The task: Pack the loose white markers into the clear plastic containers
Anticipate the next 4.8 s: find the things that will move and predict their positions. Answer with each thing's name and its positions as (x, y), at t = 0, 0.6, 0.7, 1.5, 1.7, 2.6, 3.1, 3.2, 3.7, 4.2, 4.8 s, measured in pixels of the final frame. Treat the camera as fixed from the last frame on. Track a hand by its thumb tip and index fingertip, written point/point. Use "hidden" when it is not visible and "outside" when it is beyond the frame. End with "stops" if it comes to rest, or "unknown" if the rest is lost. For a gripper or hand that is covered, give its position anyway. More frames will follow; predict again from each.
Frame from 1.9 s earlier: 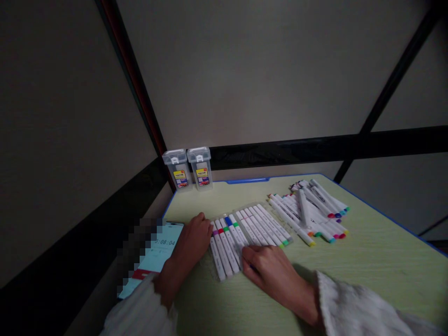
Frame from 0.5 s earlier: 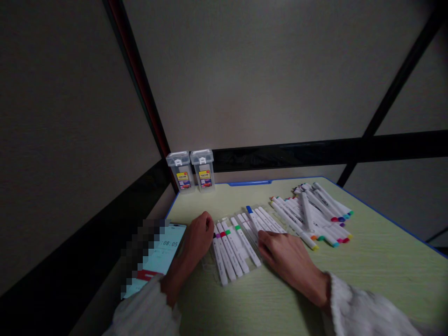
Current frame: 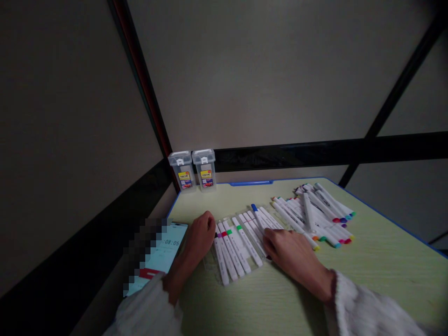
white marker with black band: (221, 256) (221, 256) (221, 256) (224, 252) (225, 251) (231, 248) (235, 246) (235, 246) (241, 243) stops
left hand: (211, 220)/(214, 227) (212, 217)/(212, 222) (212, 216)/(212, 221) (216, 216)/(214, 222) (216, 216)/(214, 222) (223, 219)/(221, 222) (221, 224)/(226, 221) (220, 224)/(226, 220) (223, 226)/(231, 226) (224, 229)/(234, 220) (225, 230)/(237, 227)
right hand: (269, 238)/(272, 247) (266, 239)/(273, 249) (266, 239)/(273, 249) (240, 279)/(248, 282) (240, 284)/(246, 286) (244, 279)/(239, 276) (245, 275)/(238, 271) (245, 275)/(238, 271) (247, 267)/(243, 268) (250, 265)/(250, 274) (251, 264)/(255, 275)

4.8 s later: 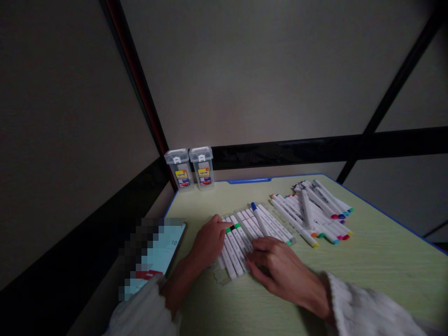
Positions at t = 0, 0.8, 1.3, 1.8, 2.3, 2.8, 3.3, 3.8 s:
white marker with blue ends: (262, 224) (262, 225) (261, 226) (249, 232) (239, 240) (235, 239) (230, 242) (228, 242)
left hand: (224, 229)/(235, 225) (224, 229)/(235, 226) (224, 229)/(235, 225) (221, 227)/(228, 220) (221, 226)/(227, 218) (216, 223)/(225, 217) (218, 222)/(223, 222) (218, 224)/(221, 224)
right hand: (250, 262)/(253, 273) (259, 241)/(264, 252) (267, 238)/(268, 244) (257, 248)/(257, 251) (253, 256)/(252, 261) (248, 261)/(248, 270) (247, 266)/(245, 273) (245, 268)/(244, 275)

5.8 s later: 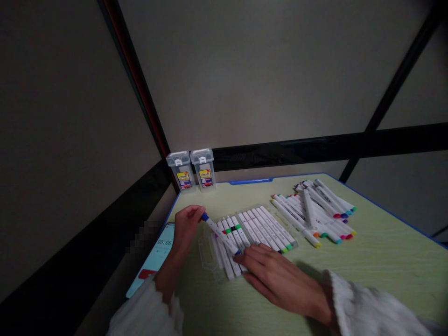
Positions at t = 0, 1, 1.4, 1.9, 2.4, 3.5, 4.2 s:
white marker with blue ends: (221, 236) (216, 252) stops
left hand: (205, 208)/(205, 211) (212, 214)/(212, 221) (212, 217)/(211, 223) (211, 221)/(208, 212) (213, 231)/(212, 222) stops
right hand: (246, 275)/(234, 268) (246, 277)/(234, 273) (242, 300)/(220, 277) (242, 301)/(220, 278) (243, 299)/(219, 279) (241, 294)/(219, 282) (239, 293)/(218, 280)

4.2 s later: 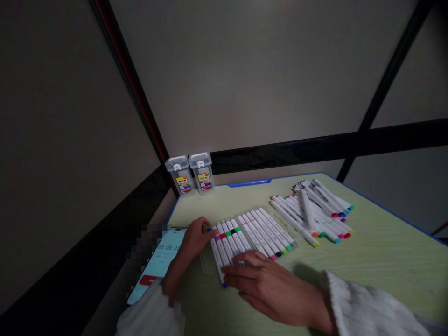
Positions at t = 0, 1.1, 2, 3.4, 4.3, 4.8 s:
white marker with blue ends: (218, 258) (222, 259) (231, 238) (254, 226) hidden hidden
left hand: (215, 231)/(211, 228) (216, 224)/(216, 223) (214, 214)/(213, 206) (241, 239)/(236, 209) (243, 245)/(244, 222) (243, 247)/(241, 219)
right hand: (241, 296)/(220, 284) (243, 285)/(230, 253) (245, 274)/(237, 237) unknown

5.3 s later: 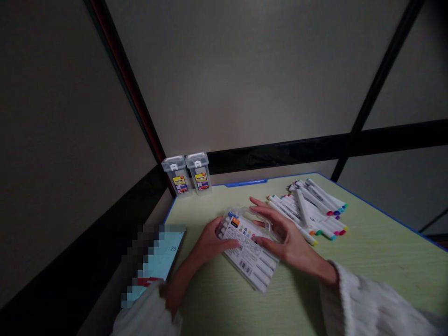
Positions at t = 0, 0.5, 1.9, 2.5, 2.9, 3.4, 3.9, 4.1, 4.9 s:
flat clear plastic marker case: (249, 248) (251, 254) (245, 230) stops
left hand: (241, 244)/(235, 222) (240, 250)/(235, 228) (232, 234)/(221, 215) (232, 235)/(220, 217) (232, 234)/(219, 217) (222, 219)/(221, 213) (217, 216)/(222, 217) stops
right hand: (256, 236)/(250, 212) (257, 238)/(254, 207) (260, 222)/(256, 208) (266, 216)/(259, 220) stops

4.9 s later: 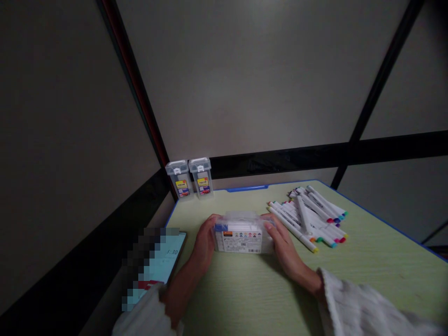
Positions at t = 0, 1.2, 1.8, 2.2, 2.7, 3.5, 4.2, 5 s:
white marker with blue ends: (242, 228) (244, 226) hidden hidden hidden (240, 206) (240, 203) hidden
flat clear plastic marker case: (243, 234) (244, 234) (244, 241) (244, 242) (242, 242) (240, 220) (235, 216) (206, 212)
left hand: (219, 218)/(223, 220) (221, 221)/(223, 218) (221, 224)/(222, 218) (222, 223)/(222, 222) (222, 221)/(221, 220) (223, 219)/(215, 211) (236, 231)/(233, 219) (199, 228)/(211, 209)
right hand: (264, 223)/(261, 228) (265, 220)/(259, 224) (258, 221)/(256, 228) (256, 221)/(255, 229) (254, 222)/(254, 229) (253, 225)/(249, 220) (251, 226)/(244, 217) (246, 235)/(244, 224)

